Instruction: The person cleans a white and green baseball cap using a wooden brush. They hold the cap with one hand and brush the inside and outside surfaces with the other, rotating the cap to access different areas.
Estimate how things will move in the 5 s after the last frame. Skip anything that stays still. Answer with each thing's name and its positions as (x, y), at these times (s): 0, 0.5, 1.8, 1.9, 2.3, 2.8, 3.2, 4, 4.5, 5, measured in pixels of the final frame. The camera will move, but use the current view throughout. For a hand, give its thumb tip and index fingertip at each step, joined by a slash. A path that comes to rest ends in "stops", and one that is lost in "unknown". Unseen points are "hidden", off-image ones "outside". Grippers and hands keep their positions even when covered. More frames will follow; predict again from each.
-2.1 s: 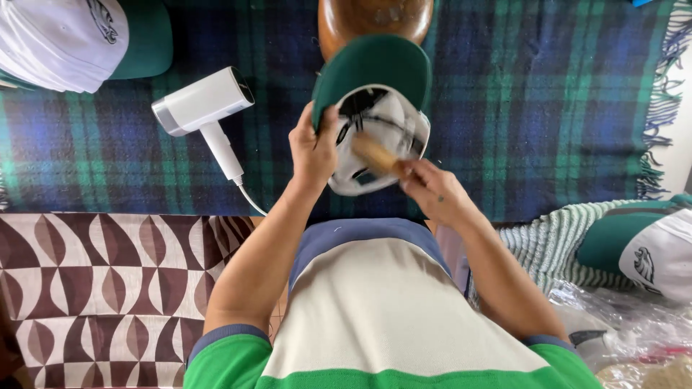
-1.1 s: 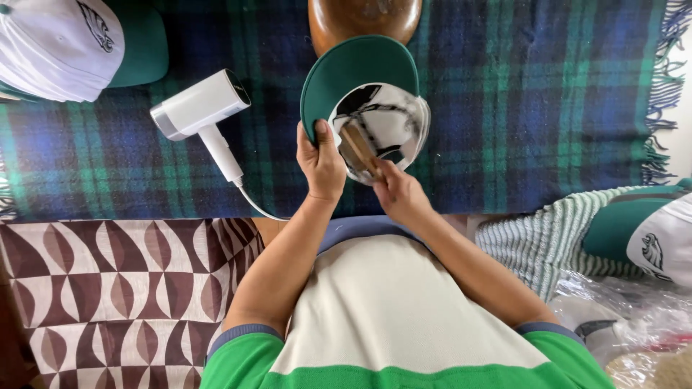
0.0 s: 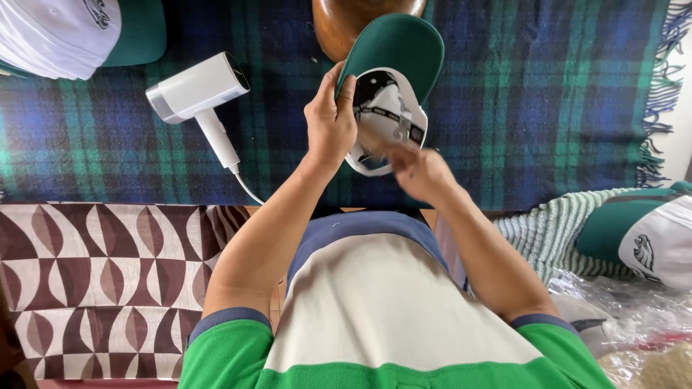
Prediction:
white and green baseball cap: (389, 93) (379, 92) (378, 97) (377, 101) (386, 92) (386, 94) (391, 107) (381, 109) (358, 130) (357, 121)
wooden brush: (378, 143) (376, 126) (375, 132) (380, 115) (378, 146) (380, 128) (393, 120) (374, 183) (439, 76) (403, 58)
left hand: (350, 82)/(349, 64) (360, 65)/(361, 47) (364, 65)/(365, 53) (368, 69)/(368, 57) (371, 64)/(369, 52) (353, 70)/(353, 56) (362, 89)/(366, 74) (338, 88)/(335, 75) (321, 150)/(308, 150) (319, 138)/(294, 109)
right hand: (397, 157)/(381, 145) (399, 145)/(386, 130) (395, 150)/(386, 136) (398, 141)/(390, 114) (397, 164)/(391, 155) (409, 152)/(408, 144) (417, 155)/(412, 132) (395, 192)/(394, 188) (419, 127)/(430, 119) (419, 98)/(433, 100)

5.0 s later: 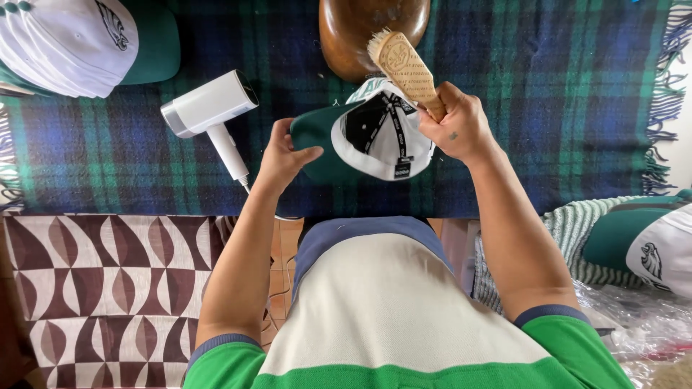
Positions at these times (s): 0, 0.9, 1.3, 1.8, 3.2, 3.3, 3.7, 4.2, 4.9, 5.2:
white and green baseball cap: (363, 134) (370, 146) (371, 143) (361, 163) (372, 145) (356, 140) (369, 157) (356, 124) (358, 137) (365, 136)
wooden brush: (407, 73) (405, 127) (380, 144) (386, 138) (405, 130) (413, 141) (370, 78) (385, 138) (373, 142) (360, 153)
left hand: (326, 151)/(302, 123) (334, 160)/(330, 162) (333, 159)/(328, 157) (344, 166)/(336, 163) (336, 146)/(333, 140) (326, 141)/(324, 134) (351, 129)/(344, 124) (319, 146)/(323, 158) (324, 161)/(323, 184) (329, 166)/(326, 188)
right hand: (423, 112)/(436, 113) (412, 151)/(421, 143) (399, 176)/(401, 164) (402, 160)/(409, 156) (416, 157)/(422, 152) (423, 171)/(439, 170) (385, 113)/(404, 114) (402, 167)/(402, 158) (393, 167)/(389, 149) (375, 179)/(374, 158)

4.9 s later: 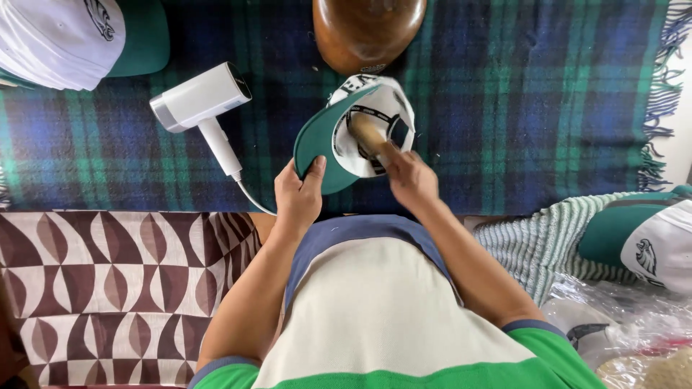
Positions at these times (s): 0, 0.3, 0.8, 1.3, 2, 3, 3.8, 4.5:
white and green baseball cap: (355, 132) (362, 131) (366, 134) (365, 126) (356, 125) (350, 125) (381, 100) (381, 99)
wooden brush: (371, 137) (357, 148) (407, 126) (390, 133) (399, 138) (382, 119) (363, 160) (378, 132)
left hand: (320, 156)/(319, 180) (325, 161)/(323, 184) (322, 165)/(322, 185) (322, 167)/(322, 186) (318, 151)/(317, 170) (335, 84)/(320, 98) (347, 87)/(349, 70) (359, 84)/(367, 78)
right hand: (391, 162)/(386, 144) (372, 174)/(371, 153) (411, 156)/(414, 139) (405, 165)/(404, 151) (410, 168)/(415, 152) (403, 149)/(405, 123) (385, 175)/(379, 155) (394, 145)/(376, 131)

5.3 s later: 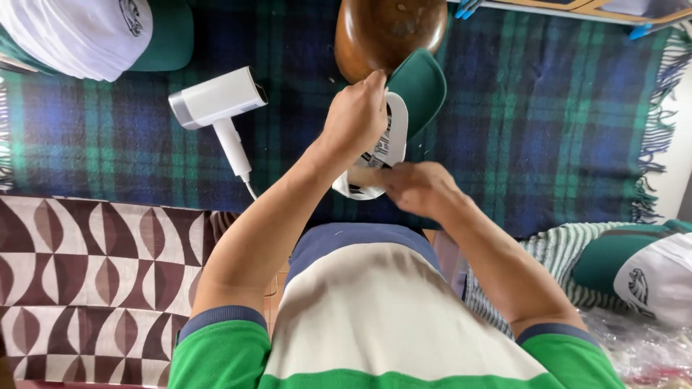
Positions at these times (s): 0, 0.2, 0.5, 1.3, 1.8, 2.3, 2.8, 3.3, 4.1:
white and green baseball cap: (398, 117) (405, 104) (364, 106) (382, 161) (391, 161) (382, 161) (372, 182) (397, 141) (395, 133)
wooden brush: (370, 176) (382, 167) (413, 165) (423, 98) (390, 119) (459, 100) (413, 104) (375, 141) (374, 144)
left hand: (380, 92)/(378, 98) (383, 84)/(387, 72) (325, 97)/(325, 81) (351, 161)/(344, 137) (352, 160)/(345, 134) (344, 163)/(322, 129) (328, 168)/(330, 161) (343, 117)/(350, 128) (345, 176)/(339, 162)
right hand: (384, 183)/(375, 174) (398, 192)/(394, 185) (435, 189)/(429, 165) (428, 139)/(437, 113) (399, 152)/(409, 128) (450, 135)/(464, 125) (414, 133)/(428, 122) (392, 165)/(398, 149) (380, 170)/(378, 159)

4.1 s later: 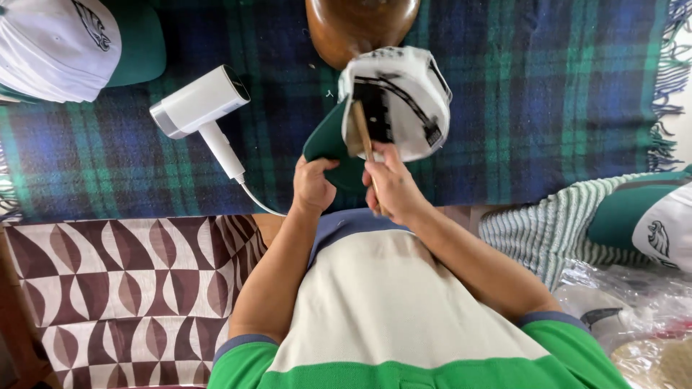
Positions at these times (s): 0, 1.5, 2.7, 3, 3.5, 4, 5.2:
white and green baseball cap: (383, 117) (370, 132) (364, 125) (369, 136) (360, 136) (366, 127) (360, 101)
wooden brush: (360, 132) (394, 130) (359, 145) (375, 118) (392, 137) (357, 151) (382, 138)
left hand: (337, 168)/(330, 154) (334, 167)/(339, 147) (303, 146)/(306, 148) (314, 151)/(317, 157) (309, 146)/(308, 149) (324, 138)/(323, 138) (338, 58)/(342, 64)
right hand: (370, 158)/(367, 147) (399, 149)/(402, 130) (382, 173)/(375, 159) (388, 154)/(386, 137) (403, 160)/(404, 149) (372, 176)/(372, 154) (412, 168)/(405, 134)

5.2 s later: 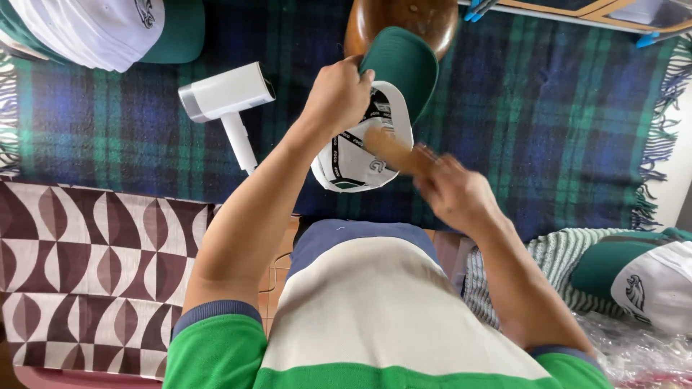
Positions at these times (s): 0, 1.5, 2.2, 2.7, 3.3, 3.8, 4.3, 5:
white and green baseball cap: (383, 112) (388, 122) (382, 164) (361, 168) (365, 166) (384, 154) (400, 52) (395, 31)
wooden brush: (396, 151) (414, 135) (443, 145) (432, 142) (458, 122) (449, 122) stops
left hand: (370, 70)/(371, 76) (348, 124)/(346, 114) (365, 208)/(385, 186) (326, 167)/(328, 160) (325, 164)/(330, 159) (343, 157)/(345, 150) (341, 43)/(347, 14) outside
right hand: (421, 183)/(418, 150) (416, 167)/(420, 151) (431, 171)/(432, 177) (430, 172)/(441, 163) (454, 153)/(466, 138) (440, 126)/(426, 117) (462, 32)/(464, 8) outside

